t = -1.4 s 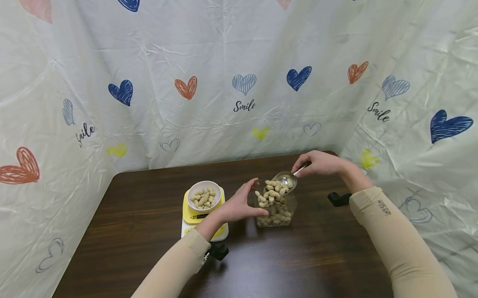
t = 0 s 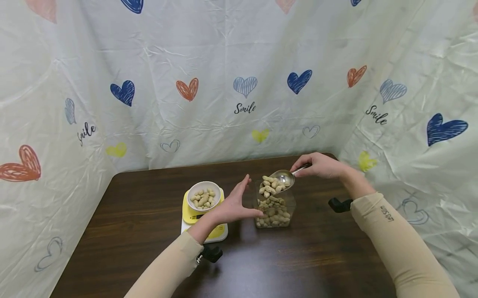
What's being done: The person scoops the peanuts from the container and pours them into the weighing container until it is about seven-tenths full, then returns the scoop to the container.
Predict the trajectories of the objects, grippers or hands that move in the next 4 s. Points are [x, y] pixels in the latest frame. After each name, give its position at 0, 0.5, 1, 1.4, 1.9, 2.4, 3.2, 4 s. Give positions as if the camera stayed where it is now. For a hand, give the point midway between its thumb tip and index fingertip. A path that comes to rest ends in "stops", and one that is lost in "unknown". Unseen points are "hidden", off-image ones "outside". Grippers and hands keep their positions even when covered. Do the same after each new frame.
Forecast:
metal scoop: [282, 180] [273, 182] [260, 179] [248, 175] [234, 175] [226, 179] [223, 177] [237, 174]
scoopful of peanuts in shells: [271, 185] [262, 186] [249, 182] [237, 178] [224, 179] [217, 184] [203, 196] [203, 196]
left hand: [261, 193] [236, 189] [205, 192] [200, 195] [203, 197] stops
right hand: [300, 174] [292, 175] [280, 173] [268, 170] [253, 171] [243, 173] [241, 170] [257, 166]

